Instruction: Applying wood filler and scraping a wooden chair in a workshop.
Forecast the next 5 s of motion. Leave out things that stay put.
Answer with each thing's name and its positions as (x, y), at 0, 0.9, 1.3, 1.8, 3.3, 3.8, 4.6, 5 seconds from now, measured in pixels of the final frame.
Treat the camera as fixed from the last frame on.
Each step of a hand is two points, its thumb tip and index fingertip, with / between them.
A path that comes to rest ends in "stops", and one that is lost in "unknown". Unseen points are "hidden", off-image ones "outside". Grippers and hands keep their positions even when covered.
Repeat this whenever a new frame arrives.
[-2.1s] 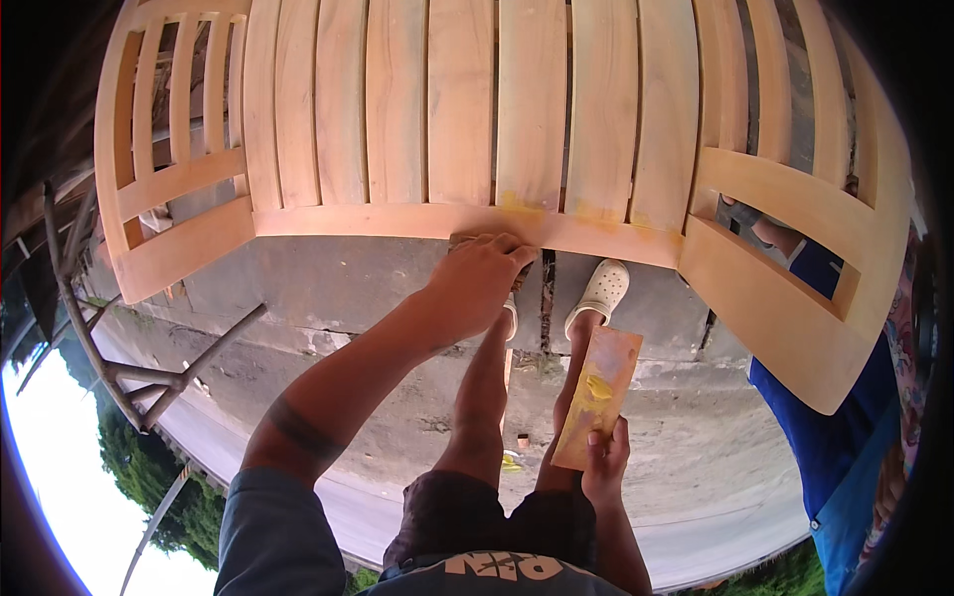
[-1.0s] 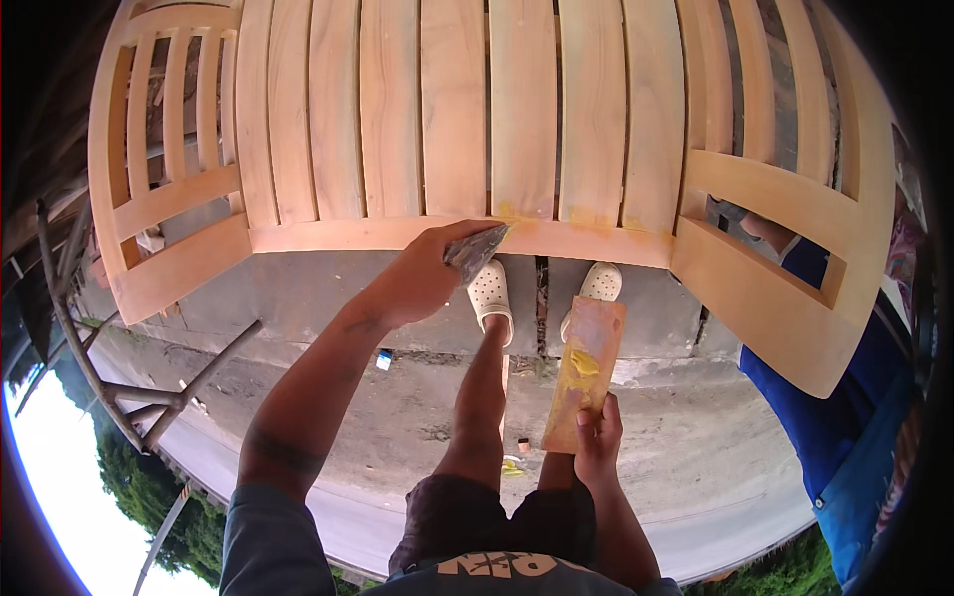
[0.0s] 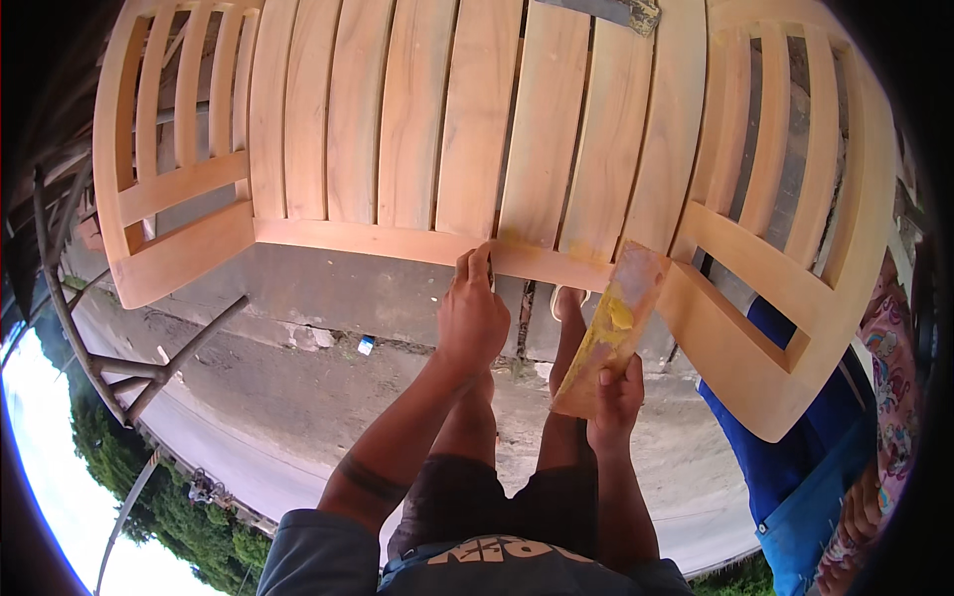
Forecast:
dark metal scraper blade: (490, 268) (541, 265) (539, 295) (533, 273) (364, 365) (355, 357) (371, 257) (377, 242)
rectangular palette board with yellow filler: (611, 328) (640, 339) (640, 342) (637, 344) (459, 313) (419, 324) (537, 310) (537, 333)
left hand: (486, 293)/(487, 247) (536, 294)/(550, 255) (520, 308)/(526, 265) (521, 294)/(530, 259) (358, 393)/(368, 351) (349, 377)/(369, 344) (376, 280)/(394, 246) (375, 264)/(399, 228)
right hand: (609, 371)/(608, 350) (645, 377)/(638, 367) (642, 381)/(638, 370) (639, 382)/(637, 370) (466, 360)/(467, 332) (436, 370)/(437, 341) (541, 342)/(545, 323) (538, 365)/(543, 353)

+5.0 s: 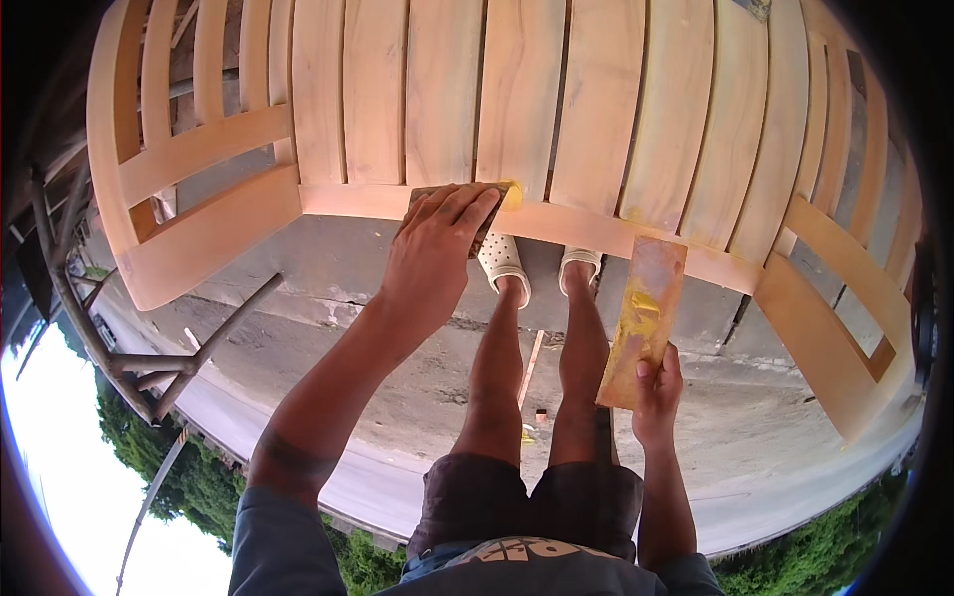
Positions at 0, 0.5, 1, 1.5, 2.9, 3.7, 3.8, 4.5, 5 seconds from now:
dark metal scraper blade: (465, 213) (474, 214) (503, 232) (449, 229) (529, 235) (550, 220) (552, 222) (607, 288) (558, 306)
rectangular palette board with yellow filler: (642, 322) (632, 332) (625, 337) (624, 337) (648, 354) (651, 357) (649, 356) (681, 338) (648, 308)
left hand: (461, 240)/(494, 197) (486, 248)/(518, 212) (499, 260)/(532, 217) (444, 262)/(483, 224) (531, 269)/(569, 234) (554, 272)/(569, 213) (553, 262)/(563, 199) (591, 312)/(619, 265) (553, 368)/(596, 349)
right hand: (646, 358)/(645, 344) (630, 369)/(630, 353) (625, 373)/(624, 362) (620, 377)/(621, 364) (643, 391)/(643, 376) (647, 391)/(645, 381) (645, 391)/(644, 381) (670, 374)/(669, 356) (650, 355)/(635, 313)

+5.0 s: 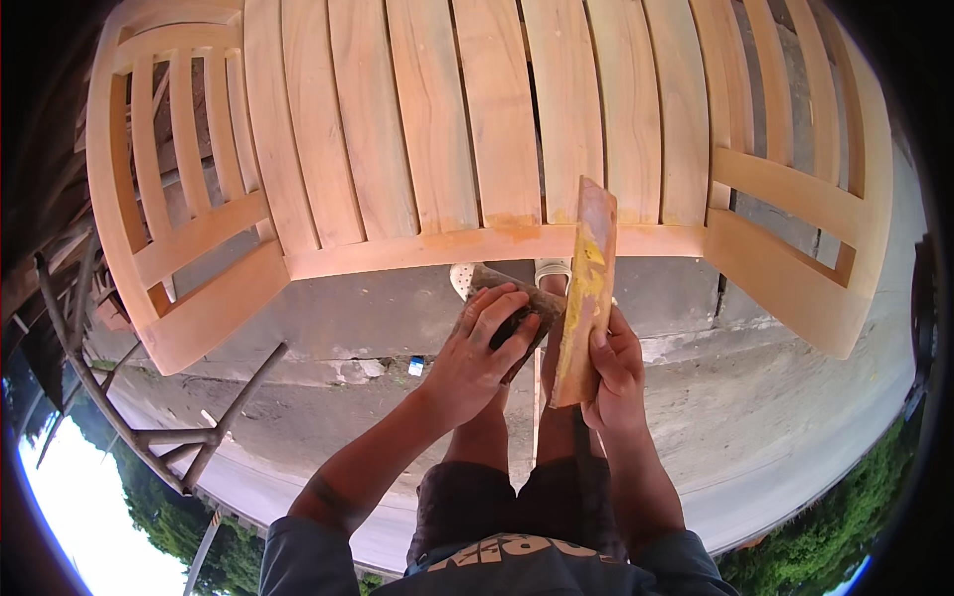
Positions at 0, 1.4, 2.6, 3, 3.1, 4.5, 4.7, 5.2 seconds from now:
dark metal scraper blade: (510, 310) (396, 257) (402, 268) (416, 265) (416, 265) (397, 255) (403, 261) (406, 282)
rectangular palette board with yellow filler: (586, 292) (605, 329) (623, 320) (623, 318) (622, 319) (602, 278) (601, 278) (599, 270)
left hand: (522, 364)/(547, 337) (380, 255)/(370, 235) (389, 263)/(375, 252) (403, 263)/(376, 246) (403, 263)/(375, 247) (384, 259)/(385, 234) (391, 261)/(392, 237) (396, 290)/(394, 260)
right hand: (596, 331)/(578, 300) (610, 365)/(608, 346) (629, 355)/(627, 334) (629, 355)/(626, 333) (629, 355)/(626, 333) (610, 320)/(606, 296) (610, 320)/(605, 297) (608, 311)/(603, 291)

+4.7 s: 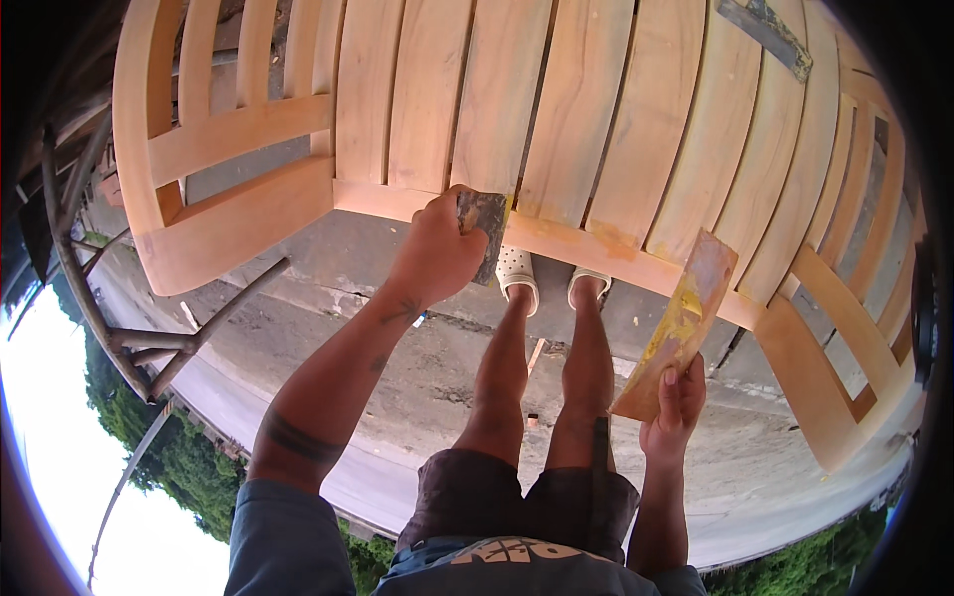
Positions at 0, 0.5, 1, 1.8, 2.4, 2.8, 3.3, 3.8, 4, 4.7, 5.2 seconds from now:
dark metal scraper blade: (481, 232) (475, 255) (527, 240) (599, 326) (467, 281) (444, 220) (458, 233) (457, 207) (445, 227) (436, 215) (472, 247)
rectangular palette board with yellow filler: (677, 325) (678, 317) (696, 300) (671, 251) (569, 225) (591, 296) (608, 325) (603, 343) (601, 340) (587, 344) (597, 349)
left hand: (471, 229)/(474, 200) (462, 262)/(466, 224) (545, 266)/(519, 221) (580, 367)/(632, 327) (432, 303)/(499, 276) (458, 259)/(484, 228) (456, 257)/(498, 230) (432, 228)/(477, 191) (436, 249)/(478, 229) (427, 240)/(471, 208) (483, 274)/(515, 239)
right hand: (674, 370)/(671, 343) (676, 362)/(672, 337) (697, 348)/(693, 317) (679, 303)/(667, 267) (571, 287)/(579, 259) (580, 334)/(585, 320) (594, 366)/(599, 350) (595, 378)/(596, 368) (590, 378)/(593, 369) (573, 381)/(581, 365) (583, 391)/(590, 375)

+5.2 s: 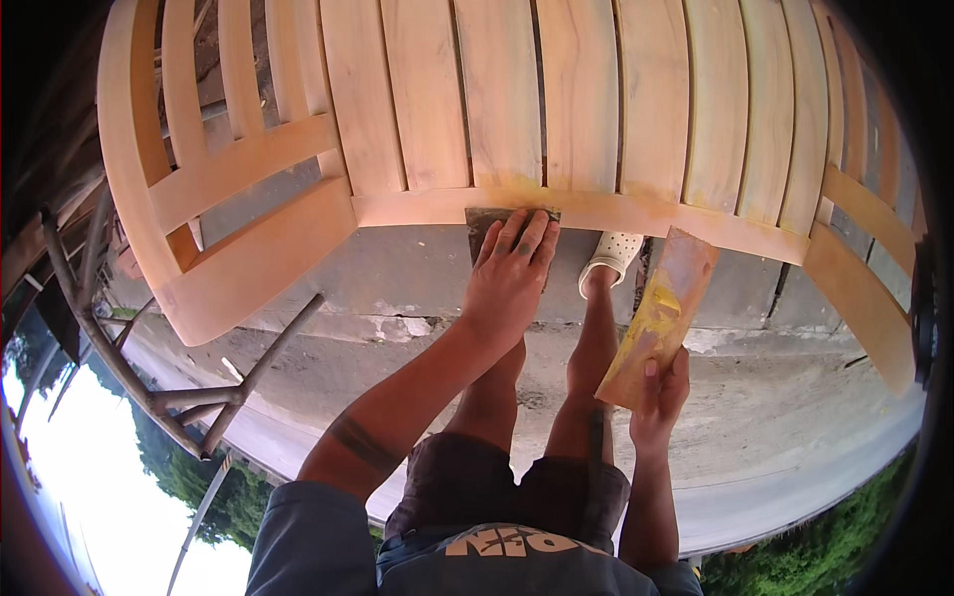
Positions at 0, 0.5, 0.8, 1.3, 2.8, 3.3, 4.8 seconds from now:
dark metal scraper blade: (511, 238) (540, 243) (509, 189) (507, 194) (467, 306) (529, 300) (524, 332)
rectangular palette board with yellow filler: (657, 317) (662, 322) (674, 325) (682, 332) (663, 301) (742, 312) (593, 264)
left hand: (528, 263)/(554, 221) (520, 271)/(555, 223) (490, 177)/(503, 152) (516, 162)/(509, 142) (460, 318)/(465, 279) (518, 334)/(541, 295) (487, 351)/(543, 323)
right hand: (652, 364)/(655, 346) (659, 362)/(662, 346) (671, 364)/(670, 349) (678, 373)/(681, 352) (661, 347)/(659, 320) (724, 366)/(728, 310) (602, 310)/(604, 282)

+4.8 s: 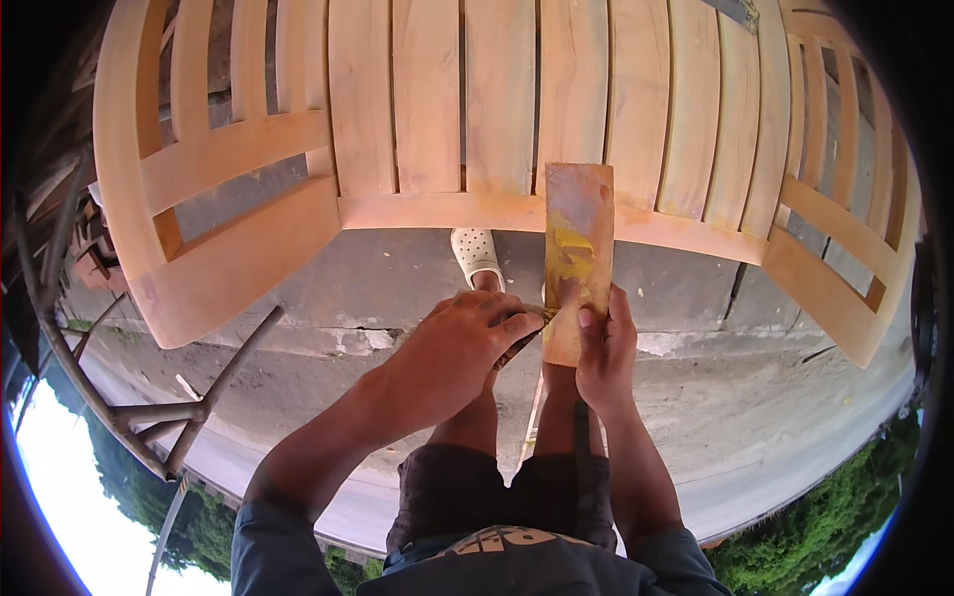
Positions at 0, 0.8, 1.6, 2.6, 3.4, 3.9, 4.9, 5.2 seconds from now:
dark metal scraper blade: (517, 329) (406, 241) (435, 243) (387, 193) (397, 185) (374, 221) (433, 241) (443, 229)
rectangular palette board with yellow filler: (578, 264) (580, 293) (588, 311) (588, 315) (577, 308) (580, 312) (596, 316) (580, 308)
left hand: (481, 350)/(536, 320) (414, 259)/(440, 223) (411, 254)/(450, 222) (352, 208)/(383, 184) (386, 208)/(415, 184) (395, 243)/(406, 210) (403, 262)/(428, 215) (435, 268)/(451, 219)
right hand: (589, 306)/(588, 281) (586, 326)/(586, 311) (592, 343)/(593, 334) (593, 347)/(592, 338) (584, 342)/(583, 328) (587, 346)/(586, 333) (599, 352)/(597, 339) (587, 343)/(586, 331)

